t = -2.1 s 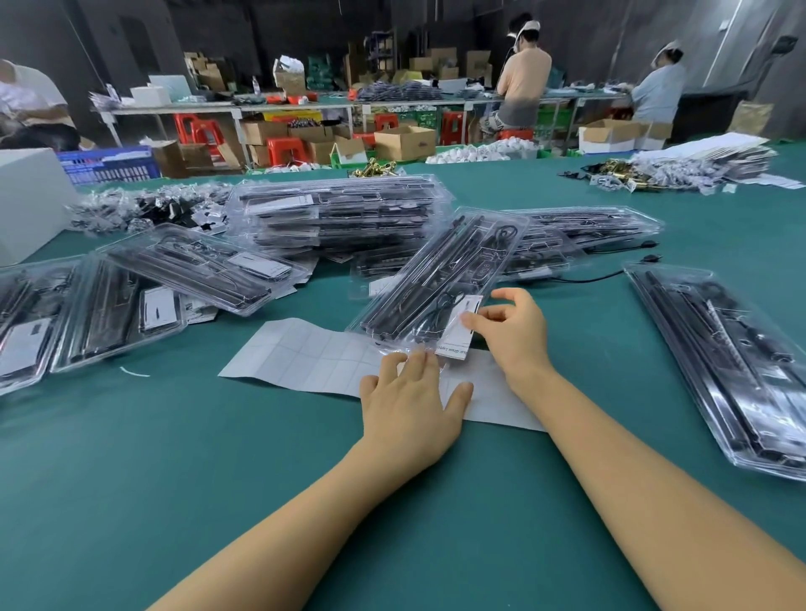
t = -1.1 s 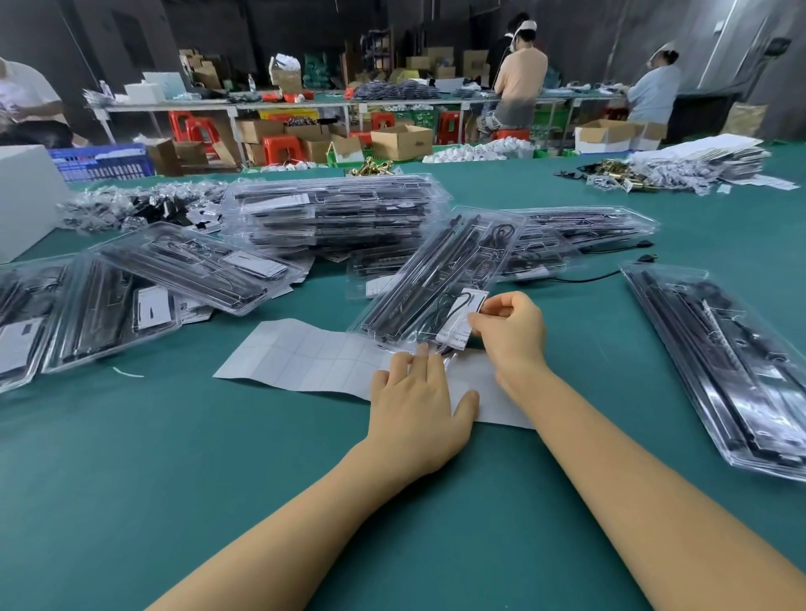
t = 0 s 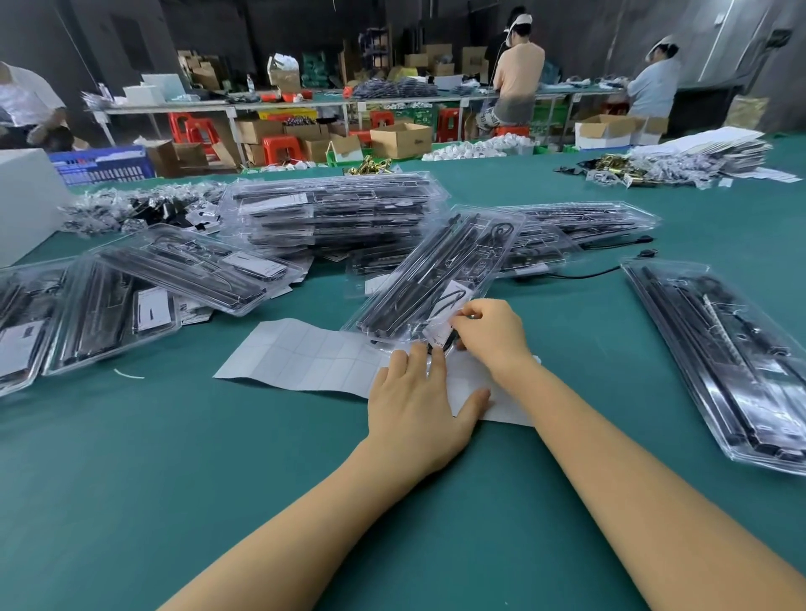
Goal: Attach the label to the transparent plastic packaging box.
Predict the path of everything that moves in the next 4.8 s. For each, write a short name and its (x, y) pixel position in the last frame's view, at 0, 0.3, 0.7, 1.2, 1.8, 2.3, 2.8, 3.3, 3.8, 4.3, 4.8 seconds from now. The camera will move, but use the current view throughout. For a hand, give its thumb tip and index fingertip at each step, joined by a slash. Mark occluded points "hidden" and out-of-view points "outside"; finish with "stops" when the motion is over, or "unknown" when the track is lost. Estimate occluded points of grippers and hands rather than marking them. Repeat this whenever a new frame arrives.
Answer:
clear plastic blister package with black rods: (438, 280) (438, 280) (439, 280) (442, 281) (456, 276) (440, 251) (475, 217) (474, 214) (452, 237) (440, 232) (491, 241)
small white card: (448, 311) (448, 309) (453, 309) (459, 308) (456, 312) (439, 301) (448, 295) (440, 296) (428, 296) (475, 264) (588, 204)
left hand: (481, 383)/(437, 335) (483, 380)/(439, 346) (455, 399)/(442, 421) (434, 345)/(438, 355) (404, 354)/(410, 352) (401, 326)/(401, 326) (395, 332)/(398, 329) (383, 330)/(388, 332) (376, 326)/(378, 328) (398, 251)/(430, 274) (397, 360)/(397, 335)
right hand: (459, 319)/(454, 330) (433, 307)/(451, 328) (434, 319)/(460, 330) (441, 317)/(464, 320) (424, 313)/(458, 328) (453, 287)/(454, 309) (456, 286)/(461, 281) (445, 289)/(453, 284) (461, 285)/(463, 298) (511, 279)/(509, 223) (524, 242)/(510, 262)

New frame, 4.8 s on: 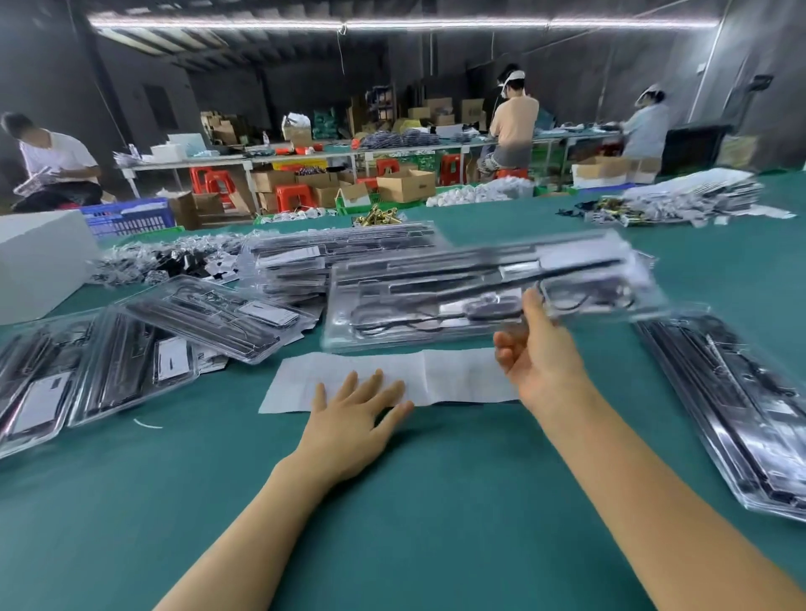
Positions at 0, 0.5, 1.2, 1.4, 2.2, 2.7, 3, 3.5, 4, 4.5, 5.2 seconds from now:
clear plastic blister package with black rods: (491, 290) (473, 346) (432, 391) stops
white sheet of barcode labels: (403, 377) (402, 389) (373, 422) (374, 422) (379, 411) (383, 404) (408, 405) (417, 415) (417, 413) (386, 453) (403, 505)
small barcode sticker: hidden hidden hidden hidden (432, 369) (425, 343) (412, 322) (422, 344) (442, 324) (560, 249) (433, 351)
small white card: (579, 256) hidden hidden hidden hidden hidden hidden hidden hidden hidden (494, 406)
left hand: (405, 406)/(404, 380) (411, 411)/(401, 390) (407, 448)/(404, 440) (386, 483)/(392, 457) (378, 354)/(384, 354) (400, 335)/(407, 346) (396, 329)/(409, 332) (411, 340)/(418, 332) (417, 342)/(424, 336) (434, 387)/(447, 387) (478, 454)/(482, 449)
right hand: (522, 291)/(510, 309) (481, 345)/(476, 361) (430, 371)/(442, 379) (440, 419)/(428, 382) (456, 370)/(455, 360) (456, 335)/(470, 288) (428, 324)/(433, 315) (423, 333)/(423, 326) (445, 315)/(444, 314) (567, 269)/(569, 254) (436, 347)/(435, 342)

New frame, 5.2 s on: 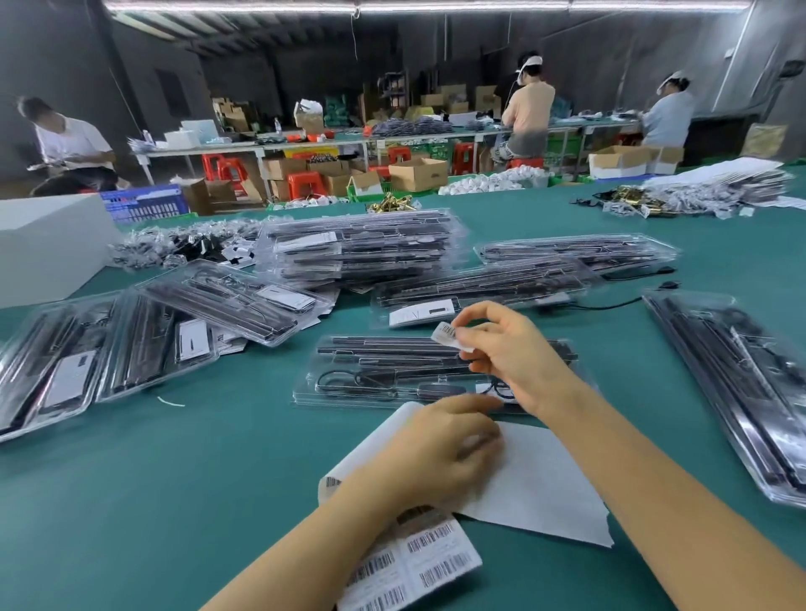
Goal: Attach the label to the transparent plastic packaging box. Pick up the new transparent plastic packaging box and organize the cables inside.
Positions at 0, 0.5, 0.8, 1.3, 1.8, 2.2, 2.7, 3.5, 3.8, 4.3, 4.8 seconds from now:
clear plastic blister package with black rods: (443, 373) (443, 373) (443, 373) (443, 373) (443, 373) (452, 372) (472, 343) (562, 234) (474, 284) (477, 274) (509, 283)
white sheet of barcode labels: (422, 485) (385, 472) (385, 472) (385, 472) (385, 472) (385, 472) (385, 472) (469, 483) (469, 479) (467, 473) (477, 487)
small barcode sticker: (451, 336) (361, 357) (356, 372) (352, 376) (358, 377) (357, 371) hidden hidden hidden hidden hidden
clear plastic blister package with black rods: (746, 391) (746, 391) (746, 391) (746, 391) (746, 391) (746, 391) (746, 391) (746, 391) (746, 391) (746, 391) outside
small white card: (510, 393) (510, 393) (510, 393) (510, 393) (510, 393) (513, 388) (541, 356) (457, 281) (407, 307) (414, 303) (417, 314)
left hand: (496, 439)/(499, 434) (286, 350)/(299, 352) (323, 351)/(318, 365) (336, 359)/(319, 369) (320, 357)/(315, 369) (304, 359)/(312, 350) (287, 345)/(290, 339) (488, 441)/(490, 404) (488, 439)/(491, 404) (478, 424)/(476, 390) (478, 423)/(478, 390)
right hand: (455, 332)/(454, 327) (362, 347)/(363, 345) (356, 357)/(356, 359) (345, 361)/(362, 357) (397, 361)/(396, 352) (348, 368)/(389, 354) (402, 361)/(384, 319) (604, 227)/(593, 249) (522, 289)/(518, 303) (499, 271)/(503, 282) (679, 376)/(693, 344)

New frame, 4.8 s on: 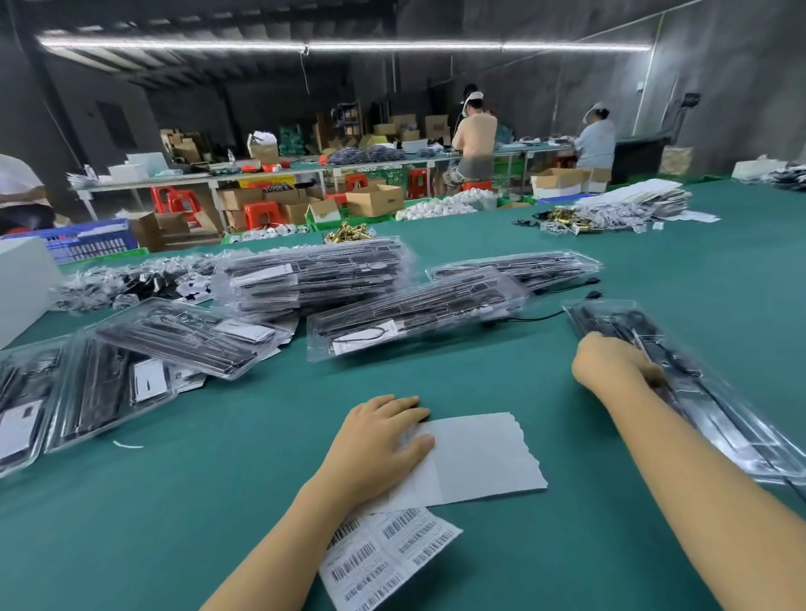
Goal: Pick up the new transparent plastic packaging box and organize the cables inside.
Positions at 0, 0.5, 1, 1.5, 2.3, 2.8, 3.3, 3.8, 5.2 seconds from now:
white sheet of barcode labels: (422, 485) (421, 485) (382, 515) stops
clear plastic blister package with black rods: (686, 384) (590, 287) (409, 366) (371, 360) (262, 370) (274, 393) stops
black coiled cable: hidden (787, 507) (787, 507) (787, 507) (449, 353) (438, 310) (363, 370) (379, 335) (330, 350)
left hand: (431, 432)/(430, 403) (431, 433)/(430, 402) (319, 353)/(355, 365) (320, 380)/(315, 381) (221, 388)/(223, 401) (227, 370)/(201, 357) (350, 365)/(354, 356) (372, 339)/(383, 361) (325, 333)/(335, 337)
right hand: (600, 373)/(611, 345) (586, 300)/(593, 288) (387, 351)/(378, 338) (367, 372)/(373, 368) (472, 359)/(482, 370) (456, 312)/(457, 326) (381, 376)/(384, 382) (402, 322)/(397, 341) (370, 369)/(357, 364)

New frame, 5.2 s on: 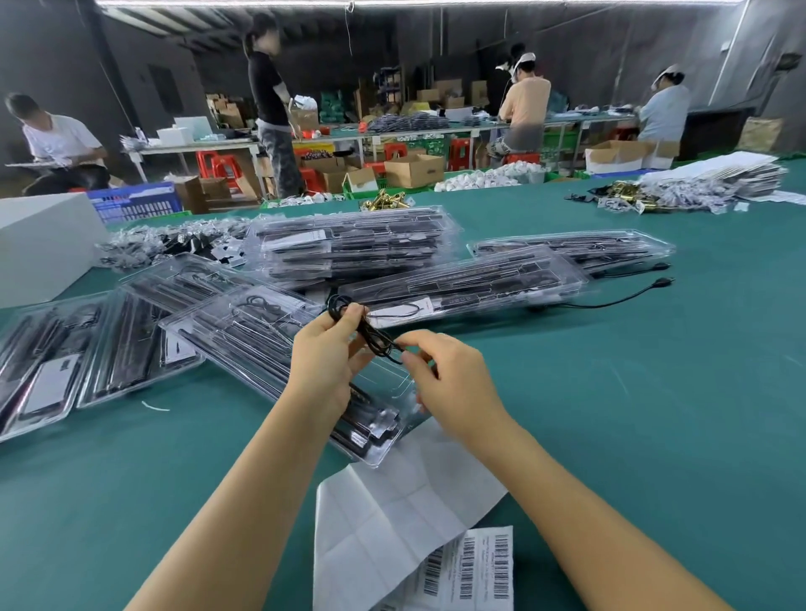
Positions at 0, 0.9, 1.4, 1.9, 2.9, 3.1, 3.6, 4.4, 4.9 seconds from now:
clear plastic blister package with black rods: (296, 369) (296, 369) (296, 369) (296, 369) (296, 369) (296, 369) (302, 368) (274, 408) (274, 408)
black coiled cable: (363, 328) (400, 330) (427, 348) (431, 336) (405, 360) (406, 355) (455, 354) (407, 366) (410, 353)
left hand: (358, 307)/(368, 312) (397, 325)/(410, 319) (419, 343)/(429, 345) (433, 342)/(438, 324) (409, 351)/(402, 336) (416, 349)/(400, 342) (438, 410)/(403, 344) (380, 364)/(376, 377) (378, 393)/(395, 336)
right hand: (405, 350)/(391, 344) (435, 347)/(432, 334) (427, 348)/(429, 341) (445, 325)/(449, 320) (444, 372)/(416, 363) (429, 361)/(418, 359) (453, 351)/(439, 357) (404, 362)/(391, 367) (394, 349)/(384, 358)

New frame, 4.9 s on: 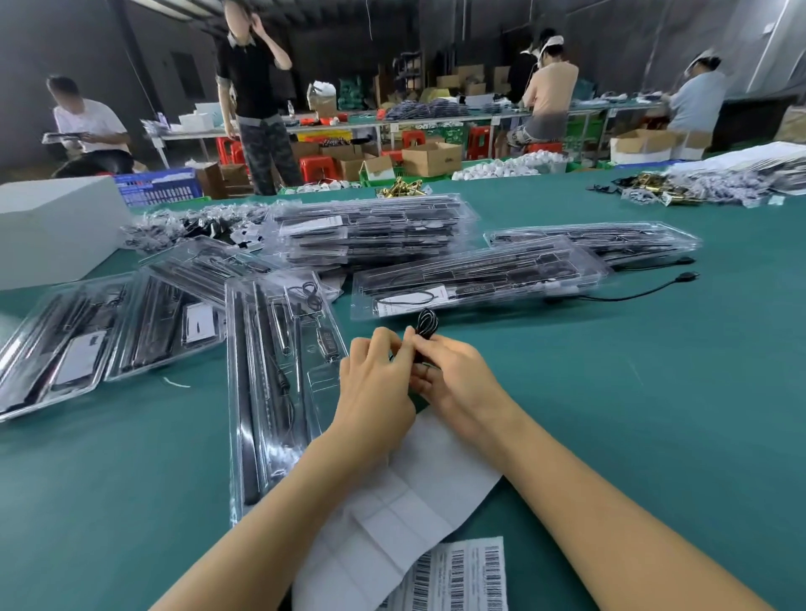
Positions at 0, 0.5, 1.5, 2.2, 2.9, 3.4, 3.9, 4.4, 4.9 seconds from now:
clear plastic blister package with black rods: (290, 388) (310, 393) (303, 399) (304, 396) (302, 395) (296, 395) (300, 399) (305, 393) (348, 383)
black coiled cable: (424, 338) (417, 353) (400, 371) (401, 369) (379, 389) (343, 424) (364, 442) (363, 442) (396, 427)
left hand: (390, 378)/(409, 322) (388, 361)/(356, 365) (383, 399)/(354, 410) (369, 507)/(351, 490) (292, 411)/(291, 445) (280, 414)/(297, 444) (345, 446)/(329, 468) (384, 488)/(363, 421) (404, 483)/(398, 438)
right hand: (408, 335)/(398, 343) (415, 342)/(403, 350) (398, 357)/(387, 372) (400, 355)/(386, 370) (375, 370)/(383, 373) (345, 393)/(359, 403) (348, 408)/(367, 406) (345, 406)/(364, 412) (379, 407)/(389, 395)

